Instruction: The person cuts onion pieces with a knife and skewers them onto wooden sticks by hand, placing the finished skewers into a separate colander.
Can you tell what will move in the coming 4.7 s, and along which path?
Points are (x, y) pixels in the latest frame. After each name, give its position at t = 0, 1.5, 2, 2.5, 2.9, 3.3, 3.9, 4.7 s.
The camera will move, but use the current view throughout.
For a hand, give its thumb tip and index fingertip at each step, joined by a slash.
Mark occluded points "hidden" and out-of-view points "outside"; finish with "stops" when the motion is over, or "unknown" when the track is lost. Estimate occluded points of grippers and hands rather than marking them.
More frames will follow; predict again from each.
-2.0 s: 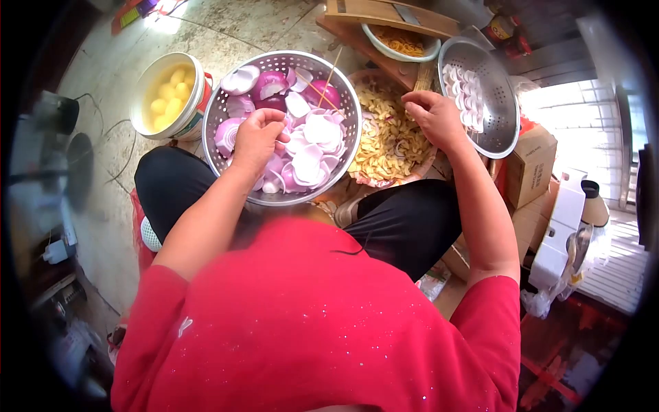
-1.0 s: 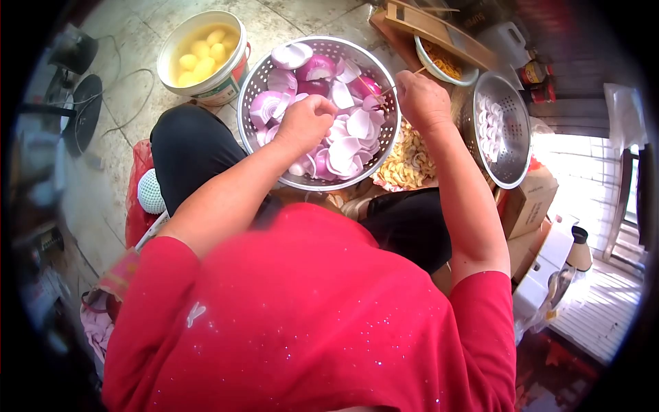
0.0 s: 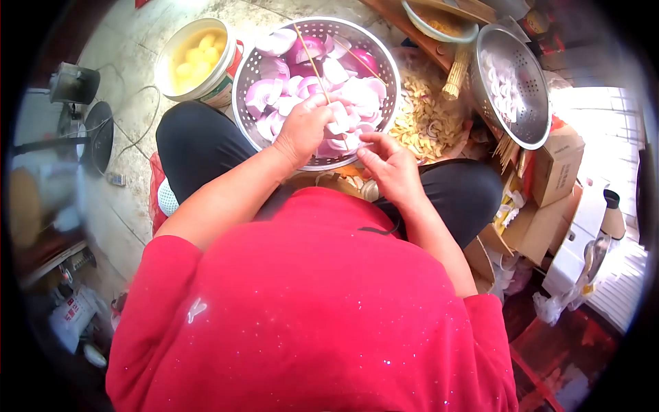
wooden skewer: (321, 84) (352, 127) (339, 123) (338, 123) (339, 127) (342, 125) (353, 115) (354, 110)
red onion piece: (338, 116) (360, 146) (356, 153) (358, 154) (359, 159) (358, 157) (364, 145) (366, 143)
red onion piece: hidden (325, 89) (299, 66) (296, 61) (304, 68) (314, 75) (353, 117) (355, 118)
left hand: (336, 111)/(349, 105) (321, 101)/(312, 98) (299, 71)/(301, 64) (291, 64)/(296, 58) (301, 67)/(305, 66) (311, 77)/(310, 70) (348, 116)/(346, 110) (312, 45)/(311, 48)
right hand: (359, 152)/(361, 140) (364, 168)/(364, 169) (362, 175)/(360, 172) (364, 175)/(362, 173) (367, 178)/(367, 178) (364, 175)/(365, 178) (368, 162)/(368, 165) (371, 162)/(368, 162)

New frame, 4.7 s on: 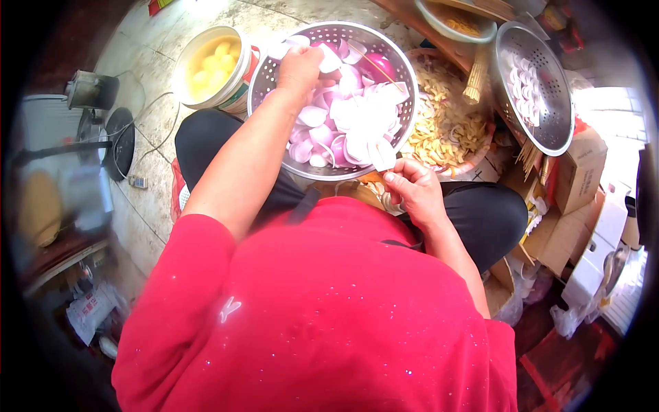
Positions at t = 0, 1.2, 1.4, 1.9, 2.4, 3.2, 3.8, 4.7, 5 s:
wooden skewer: (367, 122) (364, 127) (371, 120) (407, 106) (363, 121) (359, 127) (363, 123) (364, 109) (361, 108)
red onion piece: (382, 154) (377, 160) (380, 155) (412, 138) (383, 157) (377, 163) (378, 159) (377, 144) (373, 143)
red onion piece: (370, 128) (367, 135) (373, 127) (409, 110) (368, 132) (364, 138) (366, 133) (367, 118) (363, 118)
red onion piece: (327, 58) (344, 75) (362, 95) (402, 77) (350, 101) (348, 110) (355, 106) (357, 95) (354, 94)
red onion piece: hidden hidden hidden (369, 95) (317, 51) (327, 59) (346, 75) stops
left hand: (324, 52)/(324, 55) (338, 77)/(332, 68) (355, 91)/(353, 82) (370, 99)/(365, 87) (312, 53)/(314, 46) (322, 66)/(321, 53) (341, 75)/(336, 65) (369, 107)/(375, 104) (368, 119)/(372, 109)
right hand: (387, 174)/(384, 174) (381, 180)/(381, 181) (383, 173)/(384, 176) (412, 160)/(409, 158) (390, 178)/(388, 176) (382, 182)/(381, 183) (381, 179)/(380, 180) (380, 162)/(378, 163) (376, 166)/(372, 166)

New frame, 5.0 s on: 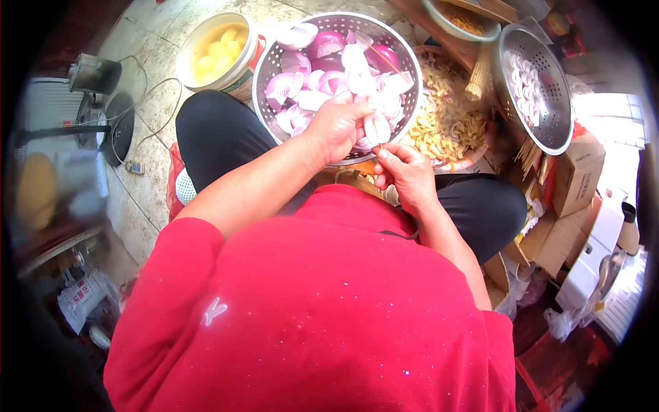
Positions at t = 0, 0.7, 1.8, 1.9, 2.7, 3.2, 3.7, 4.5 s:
wooden skewer: (367, 95) (356, 98) (375, 41) stops
wooden skewer: (385, 59) (385, 59) (385, 59) (385, 59) (390, 118) (380, 144) (379, 146) (372, 141)
red onion piece: (377, 128) (371, 135) (405, 51) stops
red onion piece: (369, 103) (362, 109) (383, 43) stops
red onion piece: (360, 80) (349, 84) (361, 35) stops
red onion piece: (353, 58) (340, 61) (342, 27) stops
red onion piece: hidden hidden hidden hidden (344, 94) (307, 65) (313, 69) (347, 100)
left hand: (374, 102)/(377, 94) (361, 95)/(367, 95) (345, 101)/(348, 103) (345, 102)/(348, 101) (343, 96)/(339, 92) (312, 66)/(309, 57) (315, 71)/(313, 61) (344, 97)/(338, 91)
right hand: (380, 150)/(375, 151) (374, 154)/(371, 156) (424, 60)/(433, 60) (409, 63)/(424, 63) (413, 162)/(413, 164) (400, 179)/(400, 180) (402, 182)/(402, 182) (393, 179)/(393, 183)

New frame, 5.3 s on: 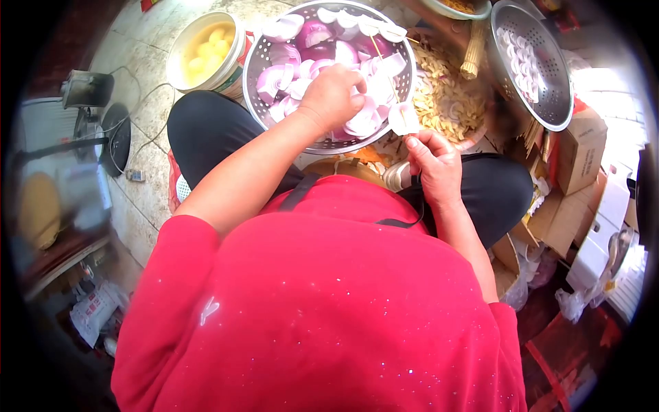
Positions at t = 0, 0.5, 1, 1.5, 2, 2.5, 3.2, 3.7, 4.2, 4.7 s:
wooden skewer: (399, 95) (359, 107) (357, 113) (356, 115) (364, 100) (410, 89) (357, 96) (363, 104) (376, 93) (409, 84)
red onion piece: (403, 118) (381, 141) (379, 144) (374, 148) (380, 133) (414, 119) (385, 139) (384, 141) (391, 129) (417, 116)
red onion piece: (359, 91) (294, 46) (306, 49) (323, 56) (368, 105) (410, 88) (369, 114) (371, 116) (380, 101) (412, 88)
red onion piece: hidden hidden hidden hidden hidden (379, 75) (311, 36) (325, 42) (366, 69) (405, 61)
left hand: (359, 96)/(359, 87) (294, 50)/(293, 42) (306, 57)/(302, 43) (322, 62)/(315, 47) (368, 110)/(362, 93) (376, 82)/(376, 68) (309, 40)/(306, 29) (322, 50)/(321, 33) (362, 71)/(358, 58) (370, 49)/(366, 41)
right hand: (410, 140)/(406, 140) (393, 159)/(391, 161) (390, 162)/(388, 164) (382, 166)/(383, 166) (386, 148)/(386, 152) (418, 135)/(416, 134) (395, 152)/(392, 154) (391, 156)/(391, 157) (394, 146)/(393, 147) (421, 131)/(417, 132)

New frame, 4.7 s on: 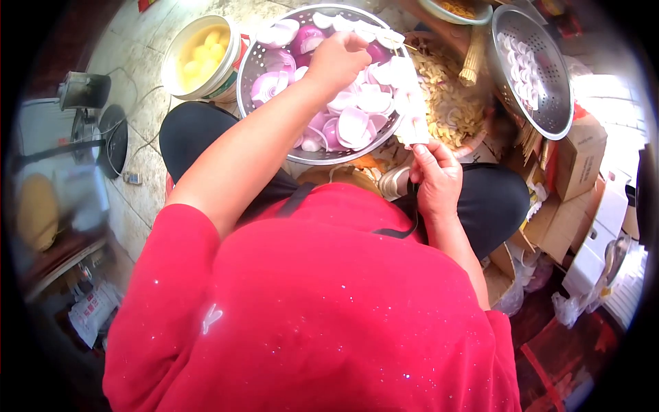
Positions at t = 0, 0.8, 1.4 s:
wooden skewer: (406, 95) (369, 106) (354, 119)
red onion piece: (413, 129) (391, 145) (381, 157)
red onion piece: (408, 100) (377, 118) (363, 131)
red onion piece: (402, 71) (361, 91) (344, 103)
red onion piece: hidden (318, 37) (306, 43)
left hand: (366, 57)/(362, 48) (320, 42)/(316, 30) (302, 52)/(304, 40)
right hand: (417, 145)/(412, 145) (400, 159)/(397, 159) (389, 171)/(388, 170)

